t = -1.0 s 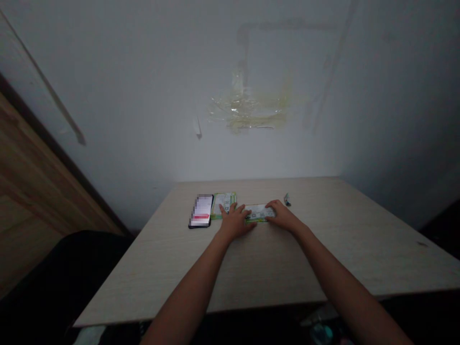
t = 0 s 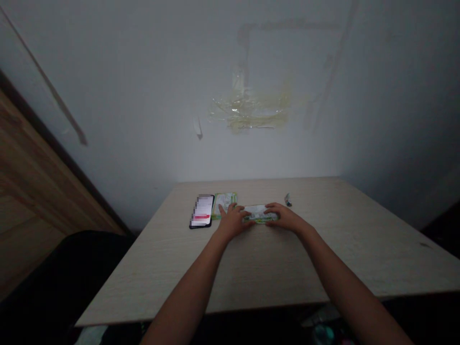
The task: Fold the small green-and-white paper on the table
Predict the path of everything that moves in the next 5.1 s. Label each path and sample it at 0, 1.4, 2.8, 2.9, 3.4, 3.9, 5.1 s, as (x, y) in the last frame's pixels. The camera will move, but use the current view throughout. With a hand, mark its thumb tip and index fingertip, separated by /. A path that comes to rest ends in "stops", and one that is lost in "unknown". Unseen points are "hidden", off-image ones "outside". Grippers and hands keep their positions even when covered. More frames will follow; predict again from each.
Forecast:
left hand: (254, 222)/(251, 215) (249, 214)/(247, 214) (250, 214)/(252, 213) (250, 214)/(252, 213) (254, 218)/(255, 216) (256, 219)/(258, 216) (251, 219)/(252, 218)
right hand: (268, 224)/(264, 214) (266, 212)/(266, 213) (264, 212)/(262, 207) (263, 212)/(260, 208) (265, 212)/(262, 210) (265, 214)/(260, 208) (261, 219)/(253, 216)

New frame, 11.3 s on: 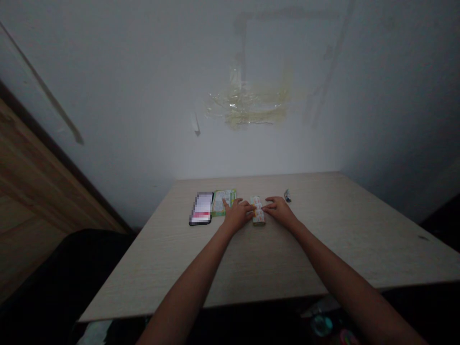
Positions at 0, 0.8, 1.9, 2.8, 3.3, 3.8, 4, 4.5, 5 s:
right hand: (264, 209)/(264, 207) (264, 204)/(262, 202) (265, 204)/(262, 203) (264, 203)/(261, 198) (266, 205)/(264, 205) (265, 204)/(261, 198) (265, 204)/(262, 198) stops

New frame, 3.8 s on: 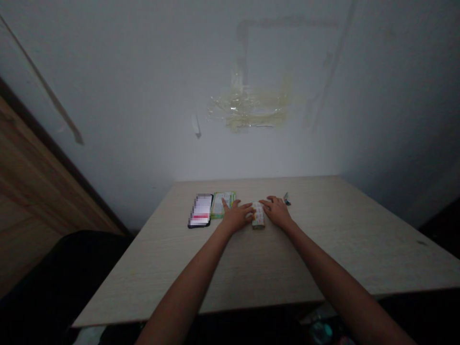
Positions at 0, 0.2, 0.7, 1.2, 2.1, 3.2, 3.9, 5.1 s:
right hand: (264, 207)/(260, 201) (264, 207)/(261, 201) (262, 210)/(262, 204) (263, 213)/(262, 205) (265, 222)/(262, 207) (266, 228)/(262, 209) (265, 212)/(263, 210) (265, 216)/(263, 210)

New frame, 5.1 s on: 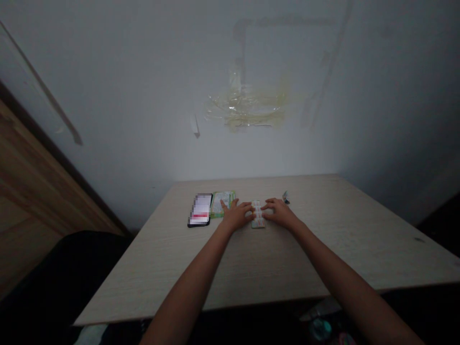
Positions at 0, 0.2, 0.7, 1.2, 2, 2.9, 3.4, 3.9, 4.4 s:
left hand: (256, 216)/(255, 211) (255, 215)/(255, 210) (255, 216)/(255, 211) (256, 216)/(255, 211) (258, 224)/(255, 210) (260, 227)/(257, 208) stops
right hand: (264, 215)/(262, 209) (265, 218)/(262, 209) (265, 225)/(262, 209) (266, 228)/(262, 209) (265, 225)/(262, 209) (267, 218)/(266, 218) (265, 212)/(264, 212) (264, 206)/(261, 204) (263, 206)/(259, 200)

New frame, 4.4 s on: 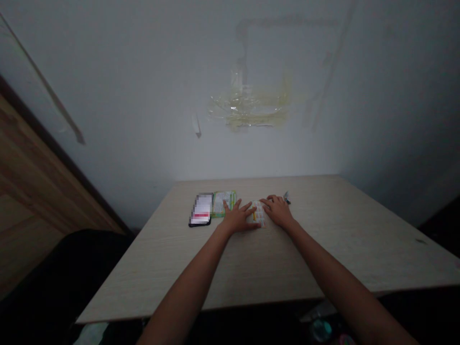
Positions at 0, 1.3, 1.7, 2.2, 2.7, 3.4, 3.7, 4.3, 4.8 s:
right hand: (264, 206)/(260, 200) (265, 223)/(262, 206) (266, 228)/(262, 207) (266, 229)/(262, 208) (267, 216)/(265, 217) (266, 208)/(262, 206) (266, 206)/(261, 203) (265, 207)/(260, 200) (263, 209)/(262, 202)

